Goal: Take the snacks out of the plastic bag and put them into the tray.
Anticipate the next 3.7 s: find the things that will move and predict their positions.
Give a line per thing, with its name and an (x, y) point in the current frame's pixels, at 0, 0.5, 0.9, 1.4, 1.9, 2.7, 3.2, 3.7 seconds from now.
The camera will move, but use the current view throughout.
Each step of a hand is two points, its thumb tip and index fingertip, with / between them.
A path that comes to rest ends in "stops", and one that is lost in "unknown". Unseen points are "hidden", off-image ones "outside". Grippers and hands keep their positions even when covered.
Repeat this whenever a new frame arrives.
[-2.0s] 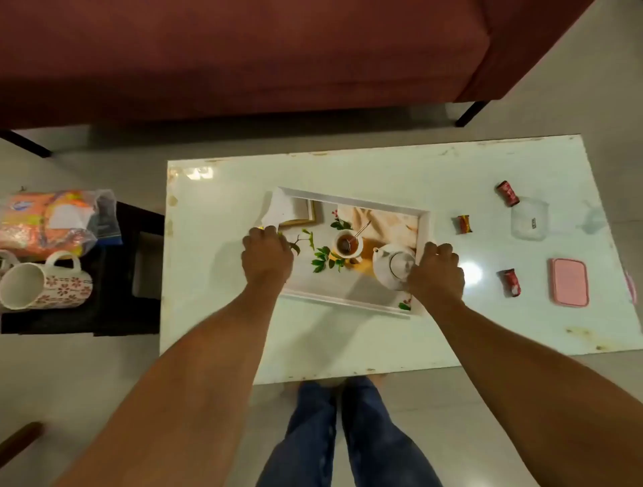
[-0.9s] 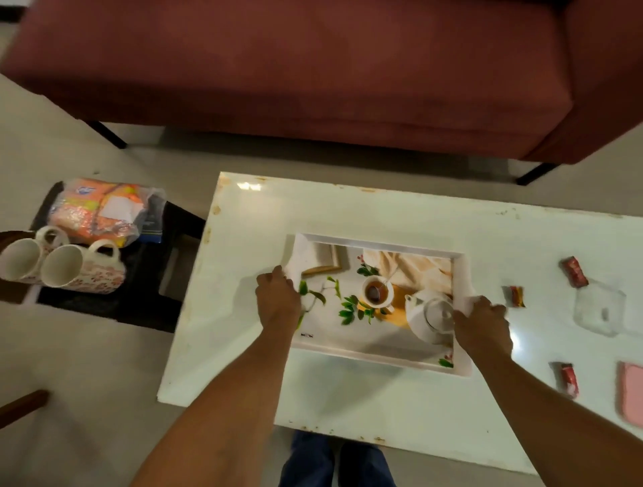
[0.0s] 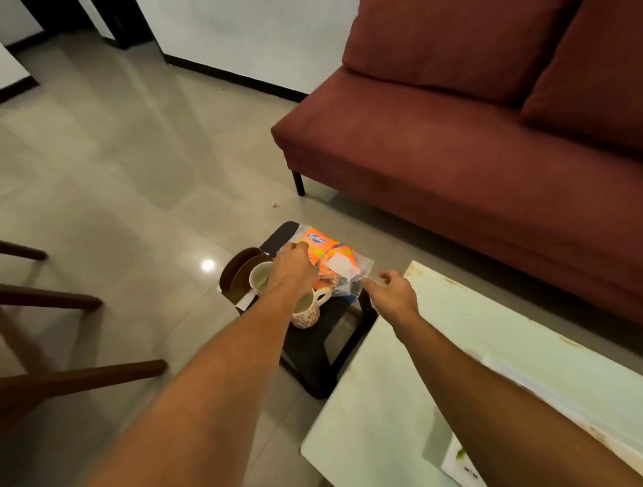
clear zip bag with blue seal: (332, 261) (327, 257) (328, 257) (473, 195) hidden hidden hidden hidden
left hand: (310, 264)/(304, 246) (316, 262)/(315, 251) (318, 263)/(313, 256) (501, 154)/(462, 181) unknown
right hand: (362, 276)/(378, 274) (325, 265)/(358, 270) (325, 267)/(350, 268) (440, 213)/(476, 214) unknown

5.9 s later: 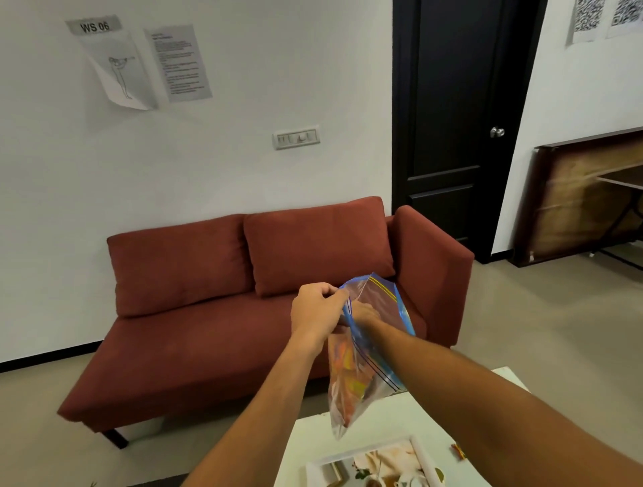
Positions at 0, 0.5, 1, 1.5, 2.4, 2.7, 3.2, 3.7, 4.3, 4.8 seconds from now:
clear zip bag with blue seal: (362, 351) (335, 366) (314, 397) (325, 439) (364, 447) (355, 449) (324, 452) (321, 461) (364, 443) (330, 446)
orange Kurkure snack packet: hidden (341, 317) (380, 378) outside outside stops
orange Kurkure snack packet: hidden hidden hidden hidden hidden hidden (387, 405) (369, 483) (364, 480) (360, 477)
orange Kurkure snack packet: hidden hidden hidden hidden hidden hidden (320, 465) (322, 468) (349, 455) (324, 434)
left hand: (344, 295)/(349, 305) (301, 326)/(307, 340) (280, 372)/(286, 381) (297, 410)/(299, 418) (329, 414)/(327, 414) (323, 422)/(322, 426) (293, 430)/(296, 440) (294, 439)/(292, 441) (325, 421)/(323, 419) (294, 425)/(296, 432)
right hand: (344, 315)/(350, 311) (345, 299)/(346, 298) (400, 365)/(401, 363) outside (338, 451)/(344, 438) (346, 452)/(347, 451) (390, 395)/(400, 388) (363, 478)/(383, 483) (337, 466)/(351, 455) (330, 434)/(336, 437)

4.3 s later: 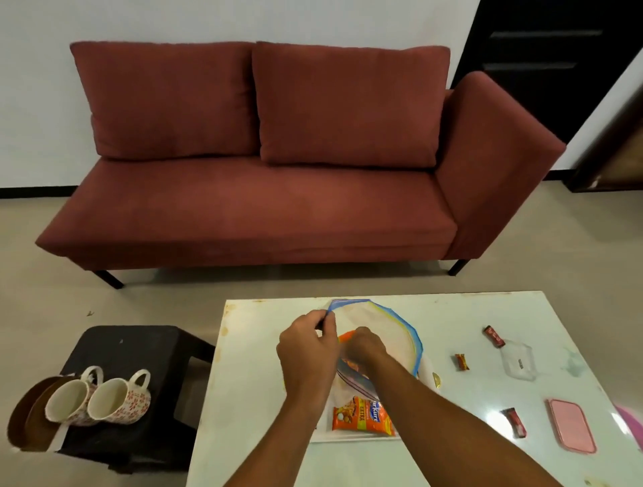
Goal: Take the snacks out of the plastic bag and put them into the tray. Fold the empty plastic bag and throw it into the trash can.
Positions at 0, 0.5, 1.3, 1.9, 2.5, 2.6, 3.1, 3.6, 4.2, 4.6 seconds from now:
clear zip bag with blue seal: (377, 346) (329, 339) (281, 365) (291, 296) outside outside outside outside outside outside
orange Kurkure snack packet: (349, 349) (325, 326) (345, 359) (322, 383) hidden hidden hidden hidden hidden hidden
left hand: (329, 311)/(325, 308) (286, 307)/(288, 314) (257, 321)/(258, 319) (299, 209)/(300, 224) outside outside outside outside outside unknown
right hand: (332, 358)/(350, 348) (332, 326)/(338, 331) (347, 366)/(354, 366) (359, 268)/(358, 271) outside outside outside outside outside outside

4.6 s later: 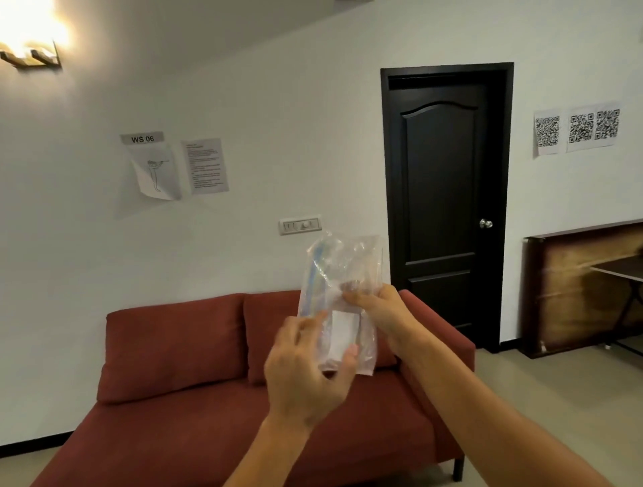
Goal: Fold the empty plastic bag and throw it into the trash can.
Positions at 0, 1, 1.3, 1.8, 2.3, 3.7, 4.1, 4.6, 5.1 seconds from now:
clear zip bag with blue seal: (340, 303) (342, 351) (341, 349) (337, 339) (344, 351) (340, 340) (392, 348) (540, 416) outside
left hand: (355, 340)/(326, 310) (296, 328)/(302, 320) (317, 339)/(323, 335) (313, 346)/(315, 318) (339, 348)/(339, 334) (325, 337)/(319, 332) (382, 346)/(376, 324) (515, 403)/(513, 405) outside
right hand: (342, 294)/(339, 290) (358, 319)/(353, 308) (359, 319)/(349, 307) (357, 346)/(349, 324) (344, 323)/(332, 286) (368, 334)/(349, 329) (399, 357)/(401, 344) (573, 439)/(571, 431) outside

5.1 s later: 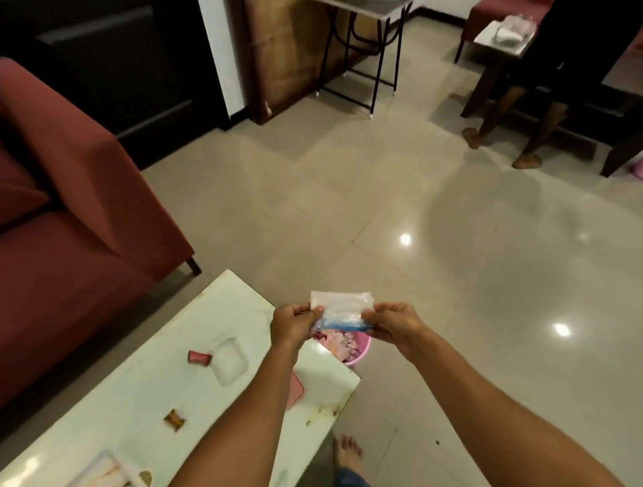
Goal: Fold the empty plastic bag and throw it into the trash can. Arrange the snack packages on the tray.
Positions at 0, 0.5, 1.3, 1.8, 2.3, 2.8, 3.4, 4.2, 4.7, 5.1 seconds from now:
clear zip bag with blue seal: (342, 310) (349, 340) hidden hidden hidden hidden hidden hidden hidden hidden
orange Kurkure snack packet: hidden hidden outside outside outside outside (114, 476) stops
left hand: (323, 312)/(317, 314) (324, 325)/(324, 323) (67, 455)/(71, 438) outside outside outside outside outside outside outside
right hand: (362, 320)/(365, 317) (355, 340)/(363, 343) (161, 410)/(156, 411) outside outside outside (122, 463)/(129, 452) outside outside outside/(152, 473)

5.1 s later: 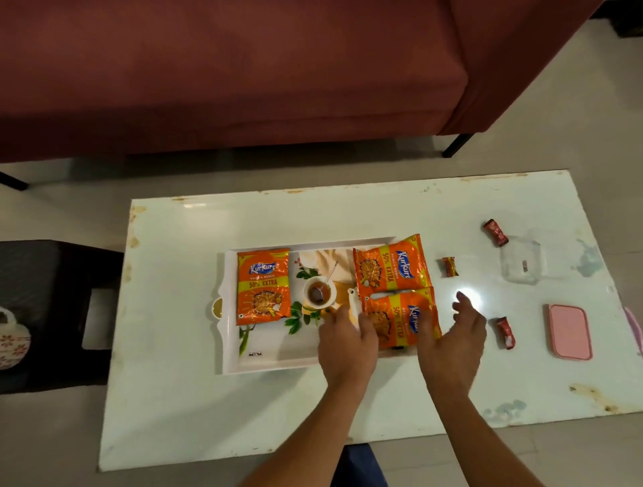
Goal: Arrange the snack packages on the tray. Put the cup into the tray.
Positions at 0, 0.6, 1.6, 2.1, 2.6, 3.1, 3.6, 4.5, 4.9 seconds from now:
orange Kurkure snack packet: (263, 286) (257, 285) (375, 296) (359, 304) stops
white mug with red flowers: (11, 343) (11, 343) (11, 343) (11, 343) (11, 343) (3, 337) (69, 294) (319, 262) (320, 256)
white mug with red flowers: outside outside outside outside outside outside outside (304, 333) (327, 335)
left hand: (363, 311)/(352, 306) (229, 300)/(225, 282) (358, 305)/(356, 292) (198, 274)/(200, 249) outside outside outside (303, 358)/(313, 297) (319, 359)/(339, 307)
right hand: (425, 312)/(457, 296) (258, 307)/(267, 305) (393, 287)/(398, 286) (293, 262)/(296, 255) outside outside (3, 336)/(8, 269) (302, 287)/(316, 236) (309, 281)/(318, 232)

